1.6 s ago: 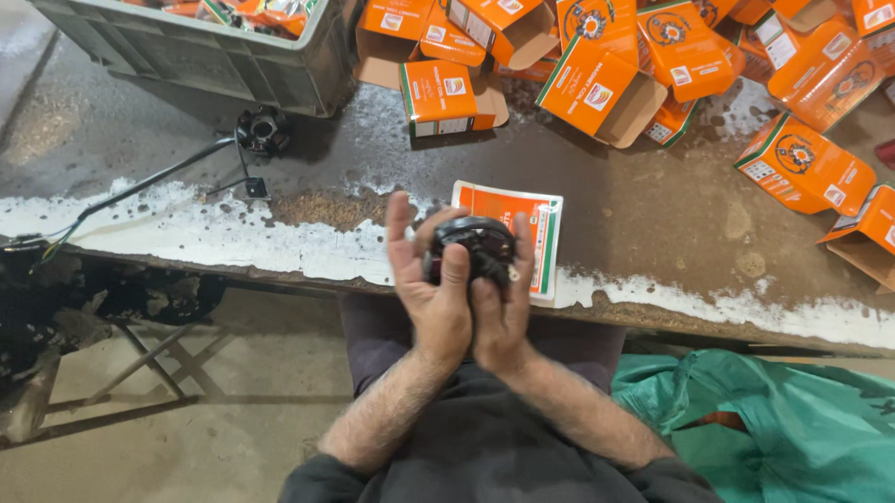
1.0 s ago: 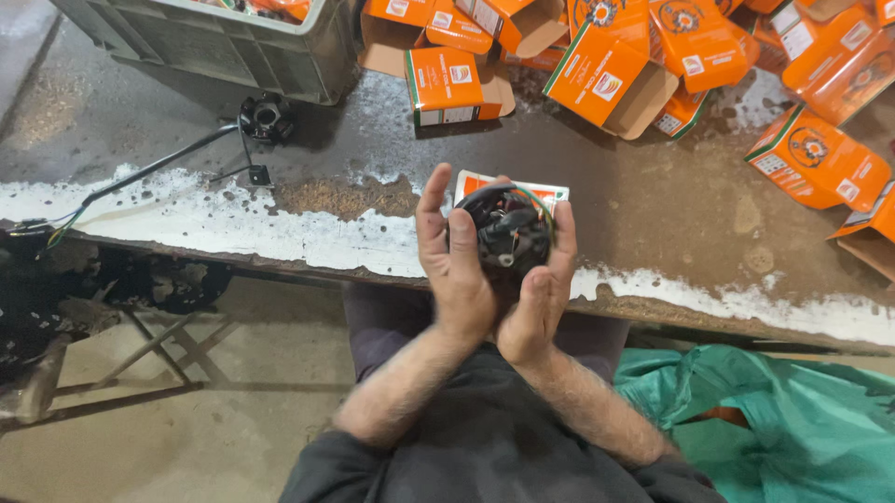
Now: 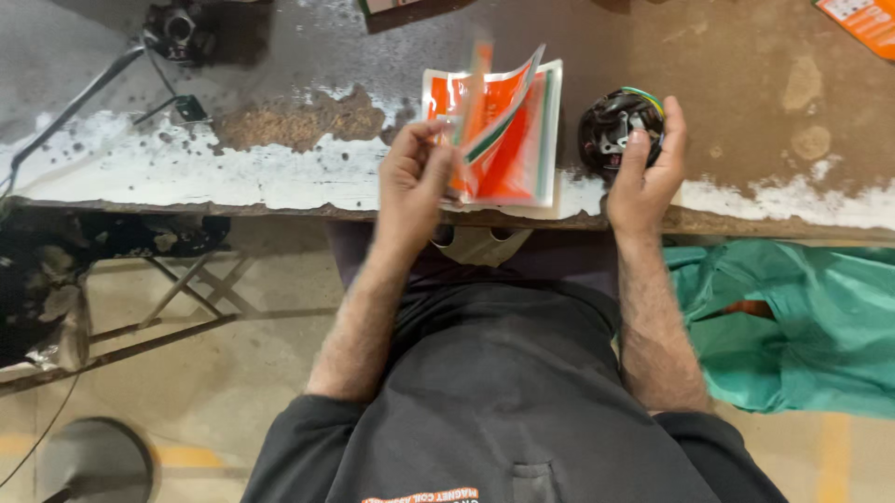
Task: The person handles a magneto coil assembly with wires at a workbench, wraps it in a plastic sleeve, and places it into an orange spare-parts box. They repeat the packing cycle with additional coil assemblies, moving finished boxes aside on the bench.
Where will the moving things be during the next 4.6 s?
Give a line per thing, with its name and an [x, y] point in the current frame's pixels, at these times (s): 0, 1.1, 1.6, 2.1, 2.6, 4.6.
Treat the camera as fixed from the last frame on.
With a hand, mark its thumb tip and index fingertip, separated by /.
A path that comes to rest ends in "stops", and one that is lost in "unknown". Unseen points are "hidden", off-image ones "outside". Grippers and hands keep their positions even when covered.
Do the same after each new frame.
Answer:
black magneto coil with wires: [621, 134] [587, 140] [571, 146] [562, 128] hidden hidden
orange spare-parts plastic pouch: [482, 119] [430, 143] [423, 146] [442, 153] [437, 95] hidden
left hand: [453, 151]/[454, 141] [536, 141]/[516, 154] [546, 154]/[527, 156] [551, 80]/[547, 80] [530, 195]/[520, 189] unknown
right hand: [639, 134]/[669, 101] [600, 134]/[612, 94] [565, 129]/[581, 60] [541, 117]/[599, 21] [533, 127]/[564, 58] [625, 149]/[624, 140]

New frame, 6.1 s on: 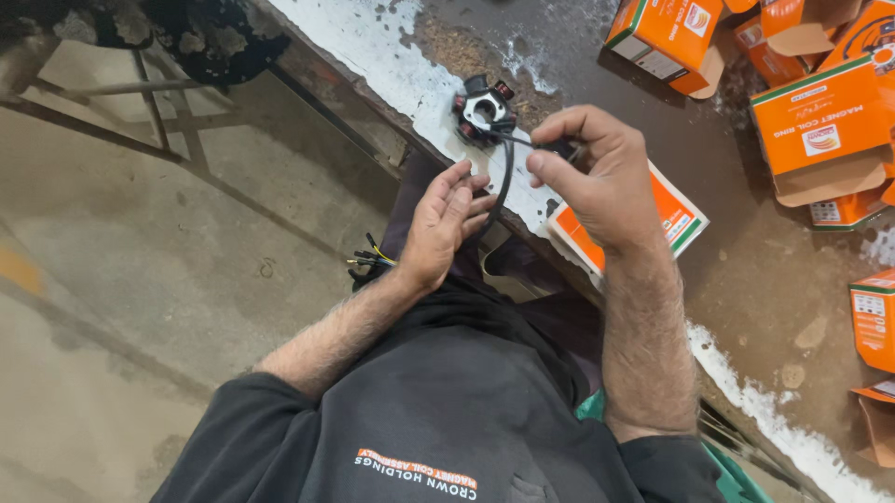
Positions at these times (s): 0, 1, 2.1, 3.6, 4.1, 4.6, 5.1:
black magneto coil with wires: [484, 112] [529, 242] [525, 152] [581, 285] [606, 230] [632, 257] [681, 273]
left hand: [463, 192]/[469, 167] [482, 233]/[526, 220] [496, 160]/[517, 127] [587, 294]/[643, 220] [664, 243]/[626, 132] [675, 246]/[704, 184] [655, 309]/[681, 235]
right hand: [535, 162]/[541, 145] [670, 241]/[659, 212] [488, 289]/[470, 232] [616, 284]/[654, 235] [678, 285]/[723, 216] [641, 283]/[737, 229] [723, 285]/[726, 270]

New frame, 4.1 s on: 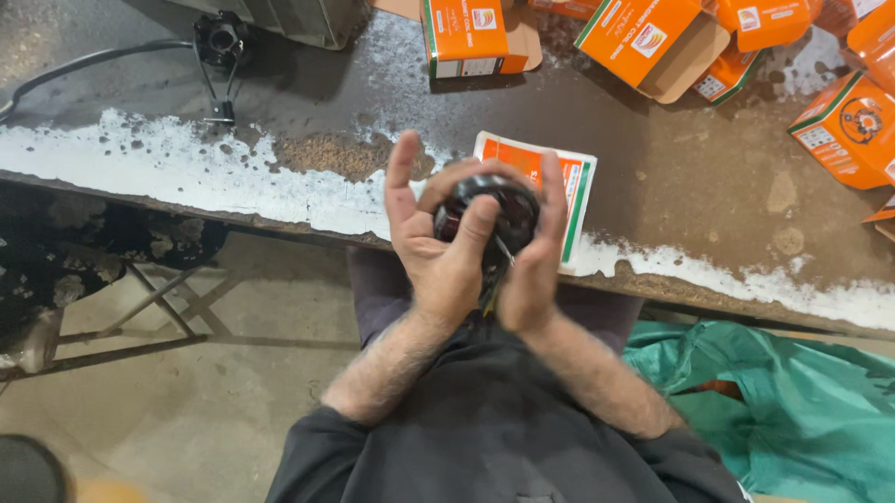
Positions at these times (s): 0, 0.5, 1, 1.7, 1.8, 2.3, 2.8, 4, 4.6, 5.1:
black magneto coil with wires: [488, 221] [520, 231] [598, 212] [620, 218] [619, 216] [632, 214] [602, 222] [618, 239] [587, 213] [575, 202]
orange spare-parts plastic pouch: [548, 189] [548, 189] [548, 189] [509, 177] [502, 176] [516, 188] [527, 192] [526, 191] [529, 187] [519, 209]
left hand: [505, 213]/[429, 148] [519, 209]/[516, 147] [566, 262]/[542, 192] [491, 205]/[491, 198] [467, 194]/[477, 193] [541, 201]/[540, 213] [567, 207]/[548, 216] [559, 215]/[544, 215] [574, 216]/[562, 212] [570, 157]/[562, 155]
right hand: [531, 242]/[549, 162] [526, 251]/[570, 163] [634, 202]/[633, 188] [644, 203]/[647, 191] [644, 202]/[646, 190] [664, 199]/[673, 183] [606, 200]/[619, 157] [622, 212]/[617, 187] [581, 185]/[614, 118] [568, 182]/[627, 104]

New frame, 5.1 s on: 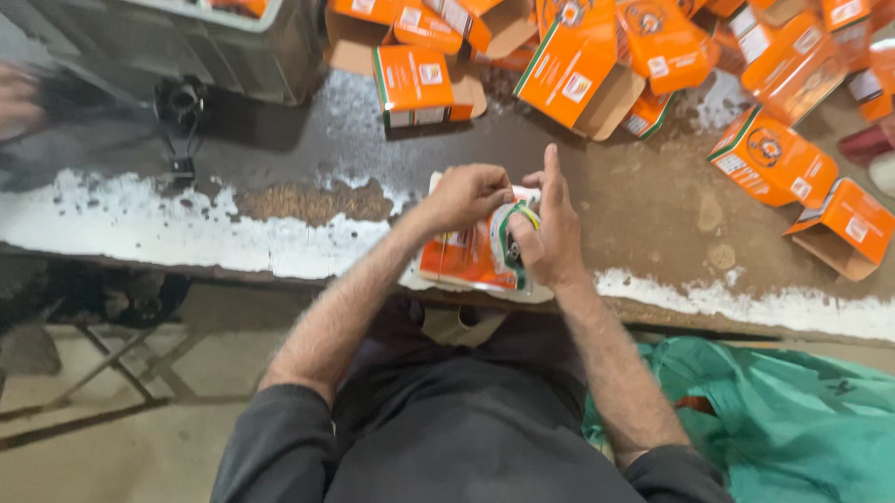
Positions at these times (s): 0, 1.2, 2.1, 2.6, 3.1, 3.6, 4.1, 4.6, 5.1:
black magneto coil with wires: [520, 235] [561, 266] hidden hidden hidden hidden hidden hidden hidden
black magneto coil with wires: hidden [255, 125] [255, 125] [276, 161] [298, 197] [291, 223] [316, 237] [313, 263] [348, 301]
orange spare-parts plastic pouch: [473, 245] [516, 274] [406, 100] hidden hidden hidden hidden hidden hidden
left hand: [514, 194]/[508, 193] [486, 267]/[485, 235] [373, 84]/[372, 93] unknown
right hand: [512, 217]/[556, 146] [563, 292]/[589, 242] [610, 252]/[612, 244] [598, 265]/[601, 254] [454, 280]/[443, 247] [343, 291]/[334, 266] [369, 267]/[368, 255] [365, 255]/[370, 234] [400, 281]/[414, 261]

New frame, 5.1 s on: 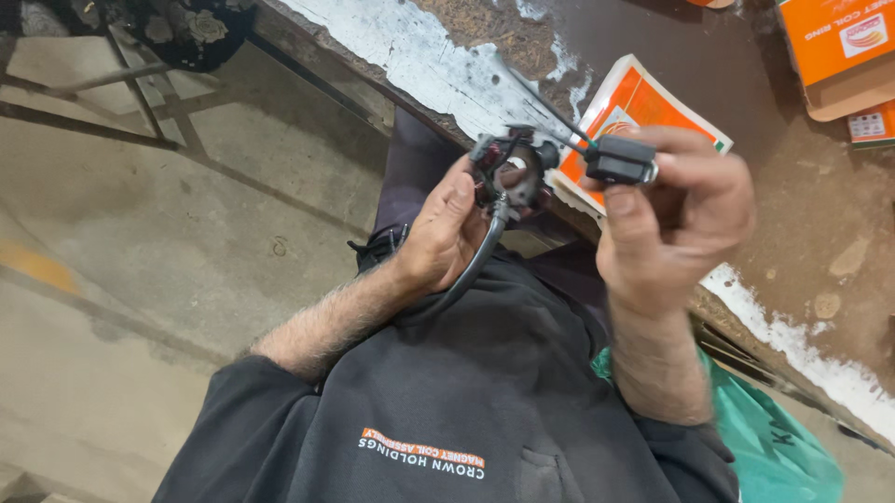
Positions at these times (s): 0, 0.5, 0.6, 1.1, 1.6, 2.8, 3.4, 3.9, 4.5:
black magneto coil with wires: [512, 173] [531, 149] [531, 147] [534, 142] [525, 37] [624, 223] [651, 236] [714, 190] [767, 206]
left hand: [465, 177]/[502, 146] [483, 169]/[515, 119] [488, 170]/[513, 114] [494, 164]/[511, 113] [494, 42]/outside [605, 225]/[673, 146] [627, 239]/[667, 102] [692, 164]/[651, 32] [720, 155]/[728, 82]
right hand: [607, 188]/[643, 172] [553, 193]/[567, 190] [552, 191]/[567, 189] [539, 181]/[540, 170] [504, 286]/[474, 206] [620, 228]/[627, 187] [684, 204]/[694, 101] [667, 222]/[765, 159] [770, 249]/[805, 184]

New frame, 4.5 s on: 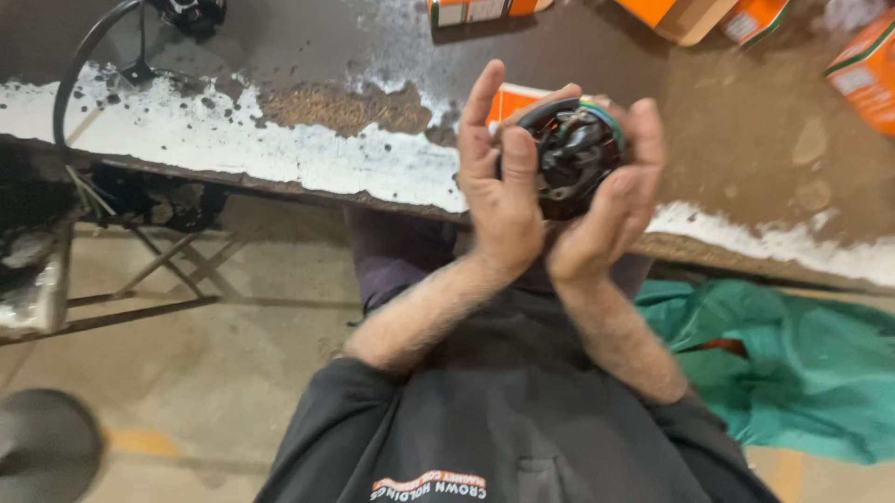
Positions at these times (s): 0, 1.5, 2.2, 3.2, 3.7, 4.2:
black magneto coil with wires: [566, 156] [623, 165] [607, 148] [572, 152] [552, 134] [651, 165]
orange spare-parts plastic pouch: [515, 106] [481, 121] [515, 143] [510, 153] [510, 148] [586, 144]
left hand: [521, 133]/[510, 76] [465, 128]/[478, 138] [555, 156]/[541, 160] [564, 100]/[557, 99] [534, 81]/[533, 79] [547, 253]/[557, 216]
right hand: [618, 183]/[637, 114] [645, 158]/[655, 133] [612, 142]/[627, 115] [563, 133]/[618, 55] [532, 153]/[567, 83] [607, 186]/[656, 132]

